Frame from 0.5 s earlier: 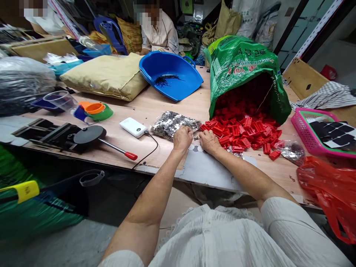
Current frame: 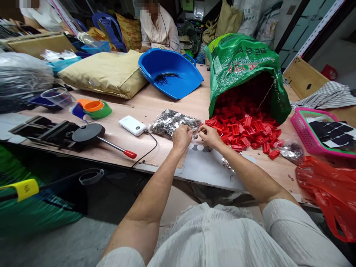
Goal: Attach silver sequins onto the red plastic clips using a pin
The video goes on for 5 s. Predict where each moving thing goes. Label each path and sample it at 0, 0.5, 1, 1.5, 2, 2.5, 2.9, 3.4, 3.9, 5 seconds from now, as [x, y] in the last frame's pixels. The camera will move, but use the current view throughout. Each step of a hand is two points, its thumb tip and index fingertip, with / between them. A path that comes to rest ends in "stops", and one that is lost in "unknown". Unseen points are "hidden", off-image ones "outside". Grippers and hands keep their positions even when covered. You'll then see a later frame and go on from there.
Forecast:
handful of small dark metal pieces: [203, 132] [267, 159] [271, 165] [274, 170] stops
red plastic clip: hidden hidden hidden hidden hidden hidden hidden [197, 120] [195, 126] [190, 117]
left hand: [191, 131]/[191, 132] [199, 136]/[200, 134] [198, 136]/[199, 135] [189, 127]/[189, 128] [199, 131]/[203, 127] [204, 127]/[206, 126] [202, 125]/[203, 124] [193, 122]/[195, 122] [192, 127]/[193, 126] [184, 122]/[187, 120]
right hand: [201, 133]/[198, 133] [261, 157]/[258, 155] [265, 162]/[267, 159] [212, 153]/[208, 145] [204, 141]/[201, 135] [215, 137]/[210, 132] [213, 137]/[210, 136] [209, 134]/[204, 128] [213, 126]/[210, 125] [197, 130]/[200, 124]

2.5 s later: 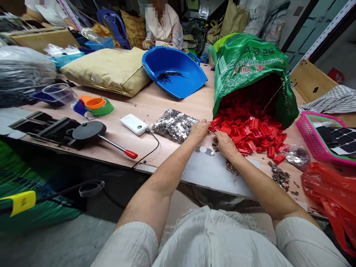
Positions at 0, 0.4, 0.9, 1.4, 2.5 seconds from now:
red plastic clip: hidden hidden [201, 121] [199, 127] [193, 117]
left hand: [208, 128]/[209, 127] [205, 126]/[207, 125] [197, 123]/[199, 123] [195, 128]/[196, 127] [188, 123]/[191, 120]
right hand: [219, 139]/[213, 134] [217, 139]/[214, 138] [212, 135]/[208, 129] [217, 128]/[214, 126] [201, 131]/[203, 125]

